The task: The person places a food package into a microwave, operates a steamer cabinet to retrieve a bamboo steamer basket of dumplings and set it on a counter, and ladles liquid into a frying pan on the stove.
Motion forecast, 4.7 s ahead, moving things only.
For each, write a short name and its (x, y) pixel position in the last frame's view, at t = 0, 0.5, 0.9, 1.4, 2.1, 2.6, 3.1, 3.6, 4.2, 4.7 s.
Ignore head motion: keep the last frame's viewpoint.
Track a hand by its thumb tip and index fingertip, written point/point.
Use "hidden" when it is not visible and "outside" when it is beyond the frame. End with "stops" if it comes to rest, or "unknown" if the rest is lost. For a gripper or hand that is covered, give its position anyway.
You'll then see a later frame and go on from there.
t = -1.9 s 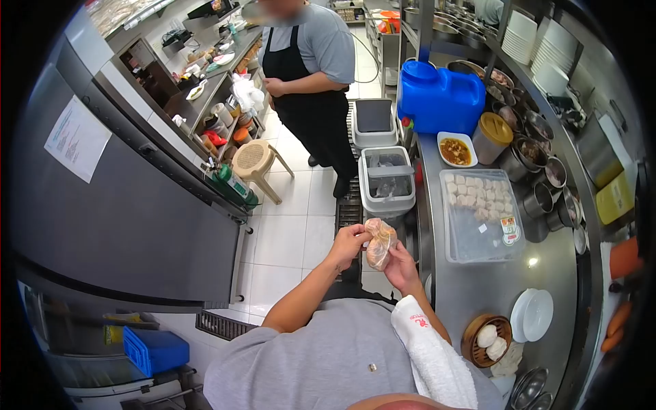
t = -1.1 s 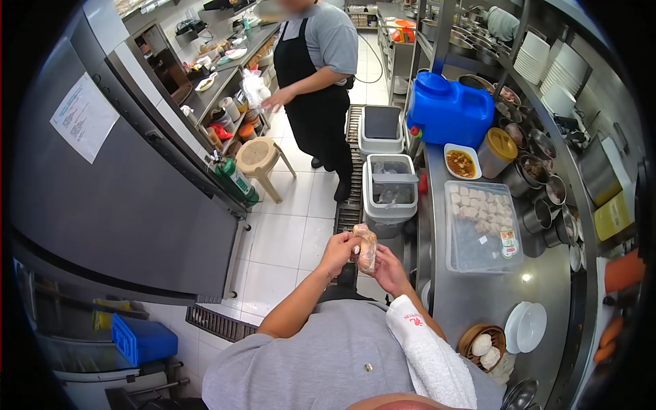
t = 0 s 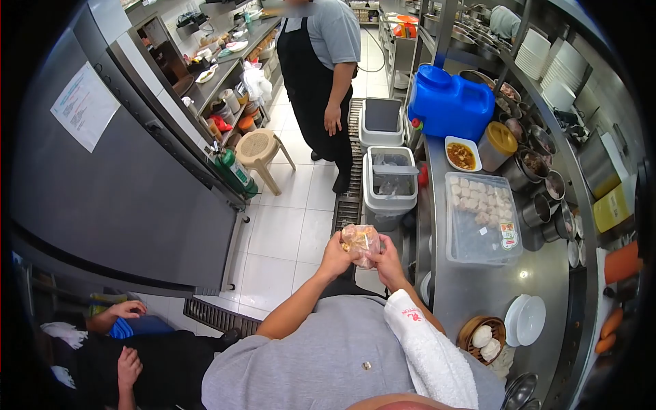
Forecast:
plastic-wrapped food package: (361, 245) (342, 230) (342, 222) (315, 168) (301, 89) (295, 54) (310, 34) (320, 34) (313, 44) (290, 37)
left hand: (361, 255)/(353, 238) (343, 241)/(330, 230) (343, 232)/(333, 216) (316, 167)/(316, 161) (300, 89)/(299, 86) (289, 53)/(291, 54) (303, 34)/(305, 36) (315, 35)/(314, 36) (309, 44)/(307, 47) (288, 40)/(292, 44)
right hand: (365, 253)/(372, 236) (351, 239)/(356, 218) (350, 224)/(350, 211) (321, 168)/(320, 158) (306, 87)/(307, 84) (301, 51)/(300, 52) (316, 32)/(316, 34) (326, 32)/(325, 33) (317, 42)/(318, 44) (295, 33)/(291, 30)

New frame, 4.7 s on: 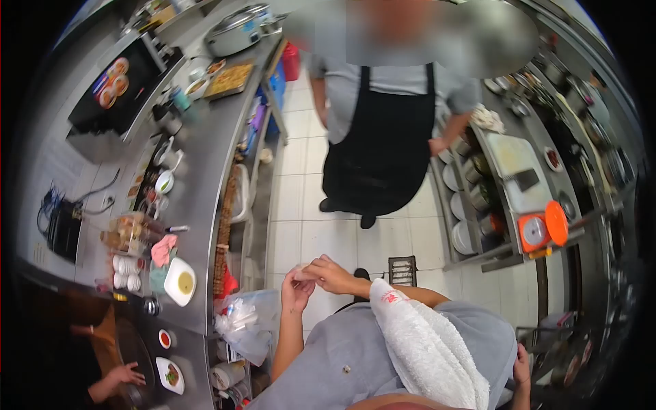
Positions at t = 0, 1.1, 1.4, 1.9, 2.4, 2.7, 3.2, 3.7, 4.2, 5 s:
plastic-wrapped food package: (302, 275) (220, 149) (221, 141) (235, 135) (233, 138) (230, 136) (233, 141) (236, 143) stops
left hand: (294, 269)/(304, 269) (213, 151)/(215, 146) (207, 142)/(207, 140) (214, 141)/(216, 140) (212, 142)/(214, 141) (211, 142)/(213, 142) (214, 146)/(216, 153) stops
right hand: (318, 277)/(304, 272) (225, 146)/(223, 147) (225, 136)/(225, 136) (238, 132)/(239, 132) (235, 133)/(237, 134) (232, 132)/(233, 133) (236, 137)/(237, 137) (238, 140)/(240, 140) (238, 144)/(241, 143) (239, 145)/(242, 146)

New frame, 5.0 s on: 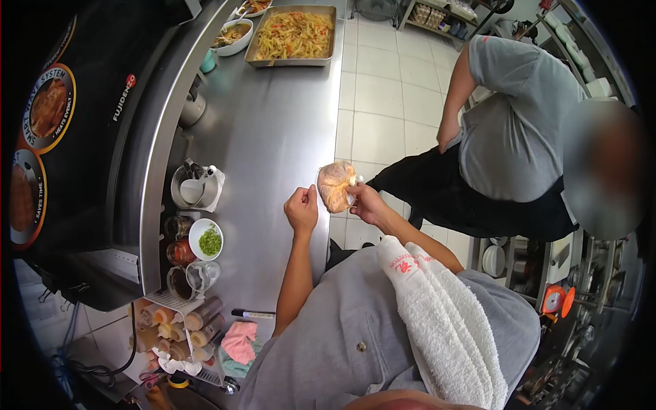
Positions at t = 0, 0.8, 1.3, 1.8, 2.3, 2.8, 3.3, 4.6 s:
plastic-wrapped food package: (337, 186) (326, 144) (323, 87) (319, 47) (201, 15) (70, 105) hidden hidden
black microwave door: (90, 100) (77, 94) (75, 95) (111, 37) (201, 387) (211, 373) (91, 47) (90, 117)
left hand: (313, 186)/(309, 198) outside outside outside (443, 340)/(438, 299) (441, 313)/(420, 249) outside (322, 172)/(314, 176)
right hand: (346, 188)/(345, 183) (333, 138)/(327, 134) (327, 82)/(324, 80) (329, 42)/(325, 41) outside/(196, 3) (80, 66)/(78, 63) outside outside

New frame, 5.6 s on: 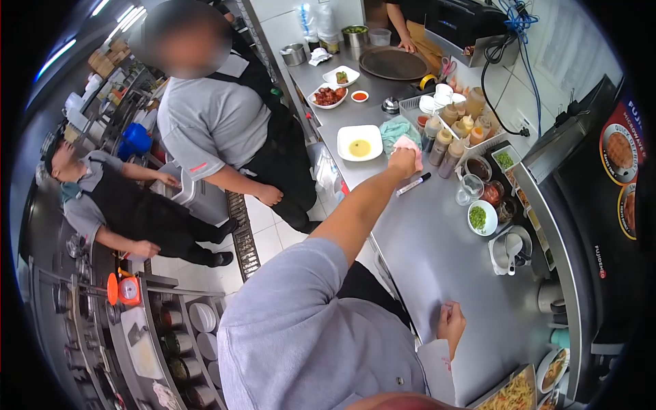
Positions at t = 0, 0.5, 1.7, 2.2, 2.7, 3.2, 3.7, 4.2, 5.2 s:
pink cloth: (409, 152) (438, 251) (430, 262) (430, 262) (431, 262) (427, 263) (430, 261) stops
left hand: (416, 165)/(411, 158) (432, 269)/(431, 259) (414, 279)/(411, 263) (414, 278)/(413, 261) (415, 278)/(412, 262) (329, 301)/(432, 200) (411, 303)/(445, 270) (408, 296)/(445, 277) (409, 298)/(444, 277)
right hand: (446, 306)/(448, 304) (436, 261)/(439, 252) (415, 268)/(417, 259) (416, 268)/(418, 258) (415, 268)/(417, 259) (415, 269)/(418, 259) (416, 267)/(418, 256) stops

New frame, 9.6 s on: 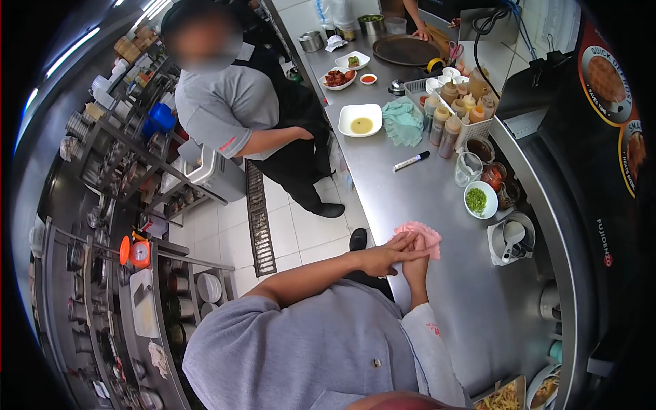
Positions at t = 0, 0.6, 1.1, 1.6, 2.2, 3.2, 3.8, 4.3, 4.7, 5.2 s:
pink cloth: (422, 237) (423, 237) (422, 237) (423, 237) (423, 237) (422, 237) (423, 237) (415, 240) (407, 248) (408, 256)
right hand: (407, 240)/(409, 232) (406, 241)/(407, 232) (407, 240)/(409, 232) (404, 239)/(407, 229) (406, 240)/(407, 235) (406, 241)/(407, 234) (406, 240)/(409, 236) (402, 248)/(408, 236) (403, 250)/(415, 235) (391, 309)/(399, 299)

